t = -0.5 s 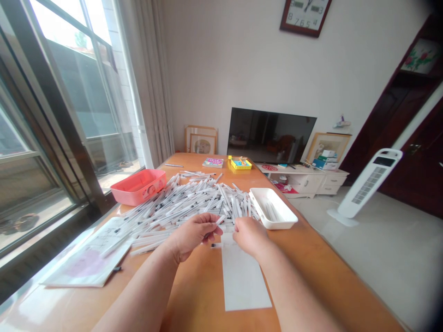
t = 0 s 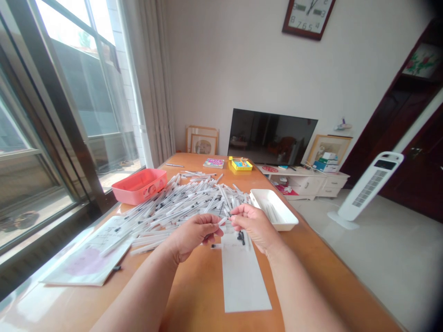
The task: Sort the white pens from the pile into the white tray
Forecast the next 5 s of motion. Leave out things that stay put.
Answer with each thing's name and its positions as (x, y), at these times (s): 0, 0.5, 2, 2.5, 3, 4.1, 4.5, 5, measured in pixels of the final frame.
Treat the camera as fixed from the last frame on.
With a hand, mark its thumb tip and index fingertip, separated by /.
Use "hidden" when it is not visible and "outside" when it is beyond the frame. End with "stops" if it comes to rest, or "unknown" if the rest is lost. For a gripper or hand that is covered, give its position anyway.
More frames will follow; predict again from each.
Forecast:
right hand: (234, 219)/(233, 216) (232, 221)/(228, 217) (231, 213)/(232, 225) (231, 211)/(235, 227) (228, 213)/(236, 229) (235, 209)/(241, 223) (235, 212)/(241, 224) (236, 208)/(241, 221)

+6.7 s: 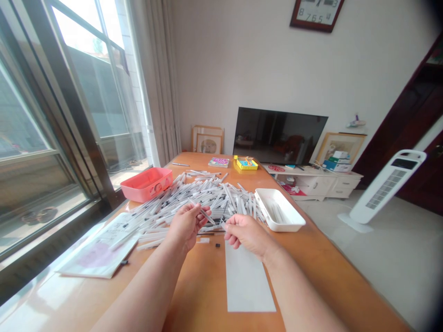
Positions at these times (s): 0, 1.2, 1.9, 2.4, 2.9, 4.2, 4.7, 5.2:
white pen: (206, 215) (217, 213) (223, 214) (257, 211) (278, 197) hidden (281, 205) (283, 191)
left hand: (203, 206)/(200, 208) (212, 203)/(207, 209) (215, 203)/(210, 207) (210, 203)/(205, 205) (213, 206)/(210, 207) (217, 206)/(213, 211) stops
right hand: (226, 226)/(228, 231) (227, 219)/(228, 224) (231, 217)/(232, 220) (260, 201)/(259, 202) (287, 198)/(290, 198) unknown

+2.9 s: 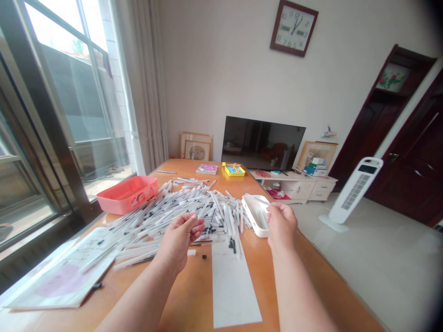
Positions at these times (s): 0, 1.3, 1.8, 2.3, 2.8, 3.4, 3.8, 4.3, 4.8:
white plastic tray: (260, 213) (260, 213) (260, 213) (260, 213) (260, 213) (260, 213) (260, 213) (260, 213) (248, 216)
white pen: (263, 204) hidden (266, 212) (267, 198) (236, 217) (247, 199) (260, 205) hidden hidden
left hand: (200, 216)/(196, 218) (203, 216)/(200, 221) (204, 216)/(200, 220) (204, 216)/(200, 220) (217, 227)/(217, 225) (219, 230)/(218, 230) (217, 228)/(216, 230) (214, 225)/(213, 229) (207, 218)/(206, 224)

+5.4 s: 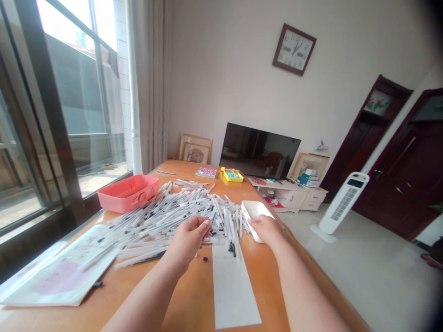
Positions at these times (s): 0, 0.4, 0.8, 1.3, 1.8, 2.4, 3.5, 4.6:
white plastic tray: (259, 217) (265, 215) (268, 218) (275, 220) (271, 221) (264, 221) stops
left hand: (213, 220)/(211, 226) (214, 220)/(211, 227) (215, 220)/(212, 227) (217, 221)/(212, 228) (217, 221)/(213, 228) (218, 222)/(214, 228) (203, 213)/(200, 217) (190, 207)/(186, 210)
right hand: (253, 221)/(256, 226) (265, 227)/(264, 230) (282, 232)/(278, 229) (261, 218)/(261, 223) (281, 231)/(282, 228) (283, 229)/(279, 224) (249, 221)/(247, 224) (214, 252)/(213, 254)

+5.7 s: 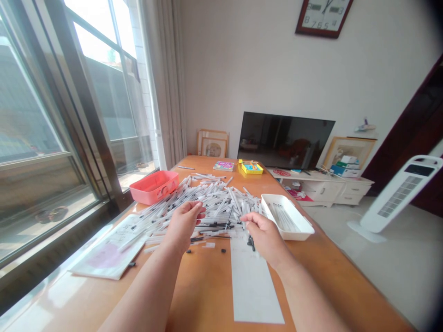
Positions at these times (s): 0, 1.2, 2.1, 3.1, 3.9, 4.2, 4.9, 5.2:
translucent white pen barrel: hidden hidden hidden (202, 219) (196, 209) (208, 217) (226, 246) (229, 238)
black ink refill: (242, 221) (256, 214) (258, 219) (257, 219) (255, 220) (254, 220) (261, 213) (259, 216)
left hand: (207, 203)/(204, 205) (214, 223)/(219, 221) (199, 223)/(206, 219) (213, 220)/(214, 219) (196, 204)/(194, 202) (201, 207)/(199, 205) (238, 224)/(240, 216) (241, 226)/(241, 219)
right hand: (249, 224)/(242, 221) (274, 205)/(270, 204) (273, 206)/(271, 207) (270, 206)/(269, 207) (269, 206)/(268, 208) (269, 206)/(266, 205) (280, 203)/(276, 197) (277, 204)/(273, 198)

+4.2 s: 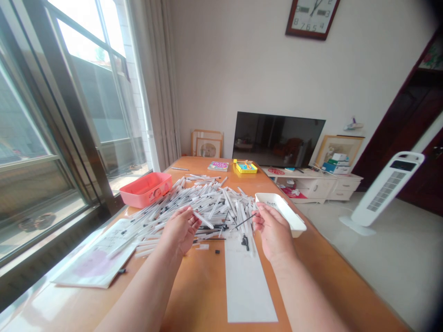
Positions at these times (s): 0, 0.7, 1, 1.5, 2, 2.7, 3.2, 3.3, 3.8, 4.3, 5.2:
translucent white pen barrel: (201, 219) (218, 248) (221, 240) (220, 244) (220, 230) (210, 227) (218, 224) (219, 224) (222, 227) (224, 227) (226, 229)
black ink refill: (246, 220) (250, 214) (248, 217) (242, 222) (227, 226) hidden hidden hidden hidden hidden hidden
small black pen cap: (217, 252) (217, 252) (217, 252) (217, 252) (217, 252) (216, 250) (230, 224) (231, 221) (229, 225) (229, 227) hidden
left hand: (194, 209)/(191, 207) (230, 225)/(233, 216) (233, 227)/(234, 220) (233, 228)/(230, 235) (228, 228)/(227, 231) (219, 221)/(216, 223) (223, 225)/(223, 226) (224, 226)/(224, 227) (228, 229)/(226, 230) (227, 230)/(227, 232) (230, 233)/(228, 237)
right hand: (260, 206)/(259, 204) (271, 203)/(268, 197) (269, 203)/(265, 198) (258, 206)/(262, 205) (232, 225)/(227, 227) (220, 252)/(215, 256) (234, 220)/(234, 223) (237, 218)/(235, 220) (232, 222)/(231, 224) (232, 224)/(231, 227) (232, 225)/(237, 235)

